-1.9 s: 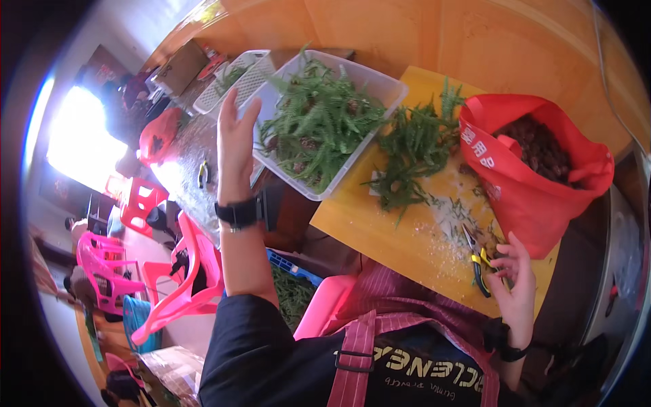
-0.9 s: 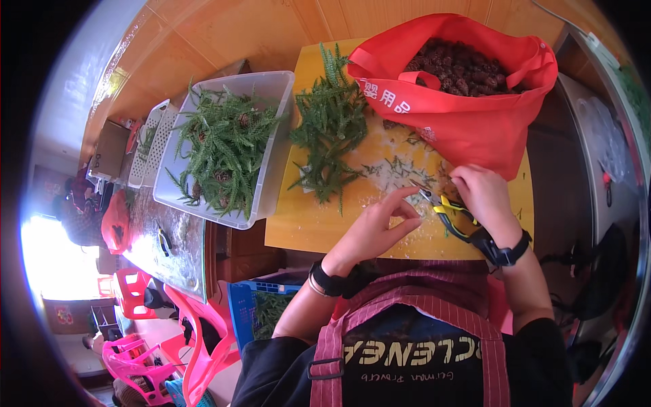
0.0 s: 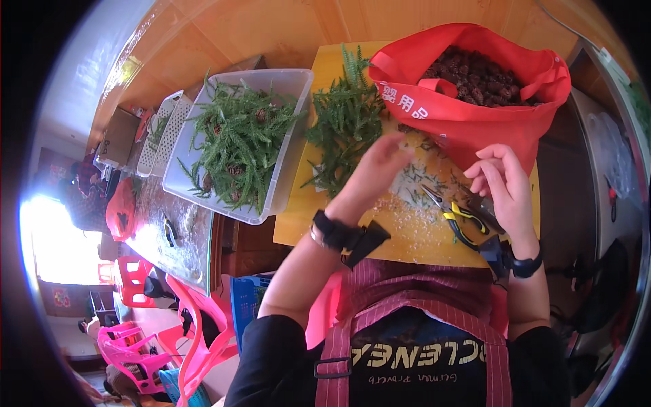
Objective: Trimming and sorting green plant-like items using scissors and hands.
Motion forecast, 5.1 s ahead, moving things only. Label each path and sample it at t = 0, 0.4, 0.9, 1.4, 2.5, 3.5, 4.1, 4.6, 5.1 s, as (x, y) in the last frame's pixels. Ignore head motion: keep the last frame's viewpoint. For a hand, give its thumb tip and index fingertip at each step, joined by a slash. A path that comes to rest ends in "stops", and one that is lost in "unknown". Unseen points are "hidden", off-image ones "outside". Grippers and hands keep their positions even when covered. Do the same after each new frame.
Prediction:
small brown pine cone: hidden hidden (410, 157) (423, 194) (430, 225) (432, 230) (429, 239) stops
short thin wire: hidden (499, 207) (481, 201) (441, 197) (441, 230) (439, 232) (438, 239) hidden hidden
left hand: (409, 152)/(407, 137) (413, 131)/(403, 115) (413, 146)/(416, 144) (412, 200)/(412, 186) (435, 242)/(435, 214) (424, 225)/(430, 219) (423, 228)/(430, 230) (425, 237)/(432, 231) (428, 239)/(433, 233)
right hand: (487, 162)/(483, 160) (513, 197)/(512, 199) (503, 195)/(506, 193) (449, 198)/(453, 190) (444, 233)/(448, 226) (442, 236)/(447, 230) (440, 243)/(448, 233) (441, 242)/(450, 237) (441, 244)/(449, 240)

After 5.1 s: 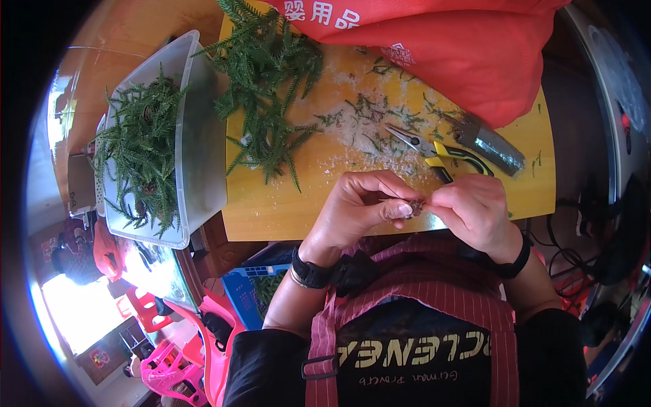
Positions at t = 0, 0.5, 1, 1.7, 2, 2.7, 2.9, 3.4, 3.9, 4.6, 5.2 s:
yellow and black needle-nose pliers: (435, 154) (435, 154) (435, 154) (435, 154) (435, 154) (435, 154) (435, 154) (435, 154) (435, 154) (434, 157) (449, 154)
small brown pine cone: (414, 208) (408, 231) (418, 212) (406, 198) (422, 209) (416, 200) (425, 209) (429, 209) (412, 196) (386, 176) (355, 152)
short thin wire: hidden hidden hidden hidden hidden hidden hidden hidden hidden (396, 162) (364, 132)
left hand: (408, 208)/(414, 194) (411, 226)/(415, 223) (415, 221)/(416, 208) (399, 192)/(405, 179) (412, 206)/(420, 196) (407, 199)/(412, 182) (417, 212)/(421, 194) (425, 222)/(422, 201) (424, 211)/(421, 192) (377, 178)/(381, 164) (331, 148)/(345, 133)
right hand: (429, 206)/(439, 203) (423, 235)/(402, 211) (425, 224)/(425, 200) (429, 209)/(430, 158) (435, 221)/(432, 196) (439, 199)/(434, 176) (436, 214)/(437, 197) (436, 211)/(445, 206) (435, 197)/(443, 193) (446, 179)/(452, 155) (455, 186)/(456, 172)

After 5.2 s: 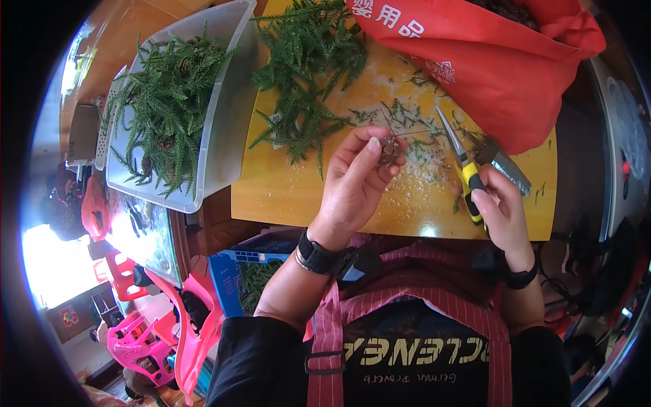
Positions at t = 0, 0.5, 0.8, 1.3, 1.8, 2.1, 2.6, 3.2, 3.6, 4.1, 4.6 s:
yellow and black needle-nose pliers: (467, 170) (444, 191) (445, 191) (448, 191) (451, 189) (451, 189) (451, 189) (463, 164) (443, 162) stops
small brown pine cone: (389, 151) (388, 156) (395, 161) (399, 162) (403, 160) (402, 161) (403, 160) (375, 139) (415, 161) (463, 192) (457, 194)
green branching fir sprig: (300, 128) (300, 128) (300, 128) (300, 128) (300, 128) (300, 128) (300, 128) (300, 128) (300, 128) (304, 110) (270, 107)
short thin wire: (401, 133) (397, 141) (403, 139) (405, 140) (408, 139) (409, 139) (407, 139) (375, 120) hidden hidden hidden
left hand: (367, 142)/(382, 131) (367, 146)/(380, 140) (376, 150)/(386, 145) (381, 154)/(388, 148) (392, 154)/(397, 144) (399, 163)/(394, 150) (395, 161)/(394, 152) (375, 141)/(367, 121) (426, 178)/(419, 159) (345, 142)/(330, 119) (276, 114)/(263, 113)
right hand: (468, 199)/(470, 187) (449, 218)/(451, 208) (448, 216)/(455, 208) (450, 213)/(461, 207) (454, 211)/(470, 212) (454, 211)/(470, 212) (454, 210)/(473, 212) (461, 194)/(481, 190) (460, 188)/(469, 174) (472, 186)/(462, 169) (467, 187)/(459, 175)

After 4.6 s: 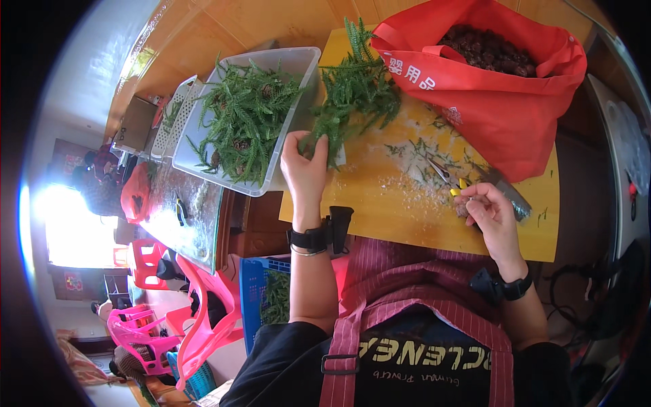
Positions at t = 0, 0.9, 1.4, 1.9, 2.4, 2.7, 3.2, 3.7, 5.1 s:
small brown pine cone: (463, 209) (435, 210) (379, 174) (428, 191) (435, 216) (440, 233) (439, 223) (437, 230) (448, 215)
green branching fir sprig: (324, 134) (337, 136) (266, 149) (362, 166) (398, 158) (408, 174) (409, 185) (408, 189) (411, 192)
short thin wire: hidden hidden hidden (434, 164) (452, 195) (458, 210) (455, 205) (455, 213) hidden
left hand: (330, 139)/(321, 137) (318, 140)/(319, 145) (237, 170)/(244, 176) (312, 168)/(323, 187) (350, 169)/(346, 145) (404, 190)/(397, 173) (407, 192)/(398, 168) (408, 198)/(395, 174) (405, 202)/(393, 201)
right hand: (470, 202)/(465, 194) (436, 198)/(423, 182) (375, 158)/(362, 143) (439, 165)/(417, 163) (447, 208)/(413, 181) (447, 221)/(420, 195) (443, 221)/(430, 184) (437, 231)/(422, 199) (446, 226)/(448, 199)

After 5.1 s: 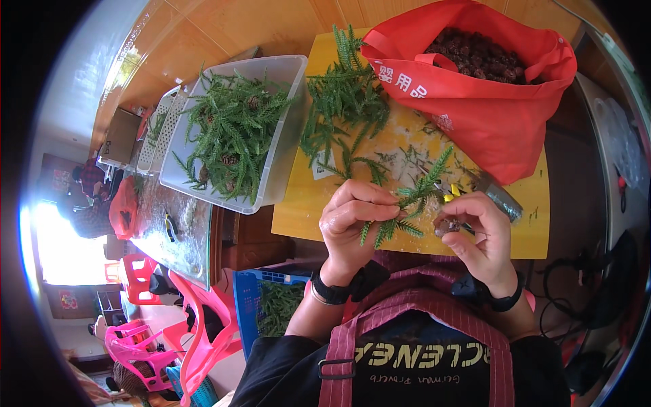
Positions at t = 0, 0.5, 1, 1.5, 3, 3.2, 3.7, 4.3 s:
small brown pine cone: (446, 226) (434, 230) (425, 217) (423, 212) (422, 214) (423, 215) hidden hidden
green branching fir sprig: (407, 203) (407, 201) (409, 204) (411, 207) (411, 211) (413, 213) (416, 222) (416, 233)
left hand: (401, 214)/(391, 215) (398, 211)/(382, 213) (405, 215)/(391, 212) (409, 217)/(397, 214) (416, 226)/(405, 210) (419, 228)/(407, 211) (415, 225)/(411, 218) (421, 238)/(421, 231)
right hand: (443, 238)/(444, 210) (430, 241)/(436, 218) (427, 229)/(433, 197) (420, 224)/(431, 183) (428, 228)/(421, 191) (430, 228)/(423, 193) (439, 223)/(432, 192) (435, 233)/(443, 215)

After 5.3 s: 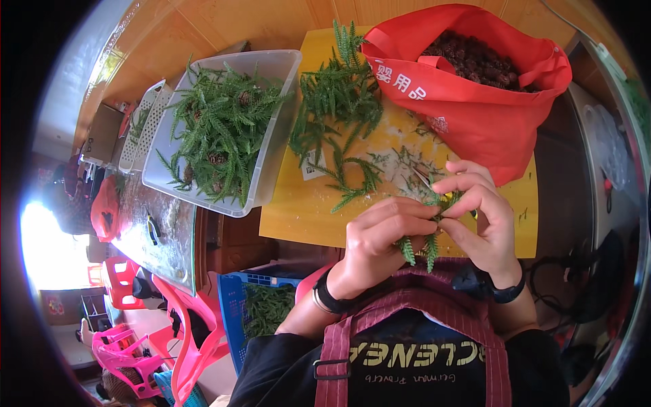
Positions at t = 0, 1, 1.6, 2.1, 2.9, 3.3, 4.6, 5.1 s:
yellow and black needle-nose pliers: (444, 195) (444, 196) (481, 198) (469, 236) (471, 228) (479, 209) (450, 202) (450, 202)
small brown pine cone: hidden (421, 231) (398, 244) (399, 255) (406, 246) hidden (420, 238) (424, 241)
green branching fir sprig: (426, 228) (429, 219) (412, 241) (411, 253) (416, 244) (418, 219) (428, 235) (421, 243)
left hand: (423, 233)/(429, 225) (421, 232)/(412, 216) (397, 247)/(385, 221) (389, 258)/(390, 229) (402, 247)/(391, 222) (410, 223)/(402, 206) (416, 242)/(407, 222) (421, 246)/(418, 232)
right hand: (441, 222)/(453, 217) (461, 235)/(466, 213) (487, 229)/(494, 225) (476, 259)/(490, 247) (476, 252)/(499, 239) (488, 237)/(512, 229) (481, 212)/(477, 187) (447, 235)/(449, 218)

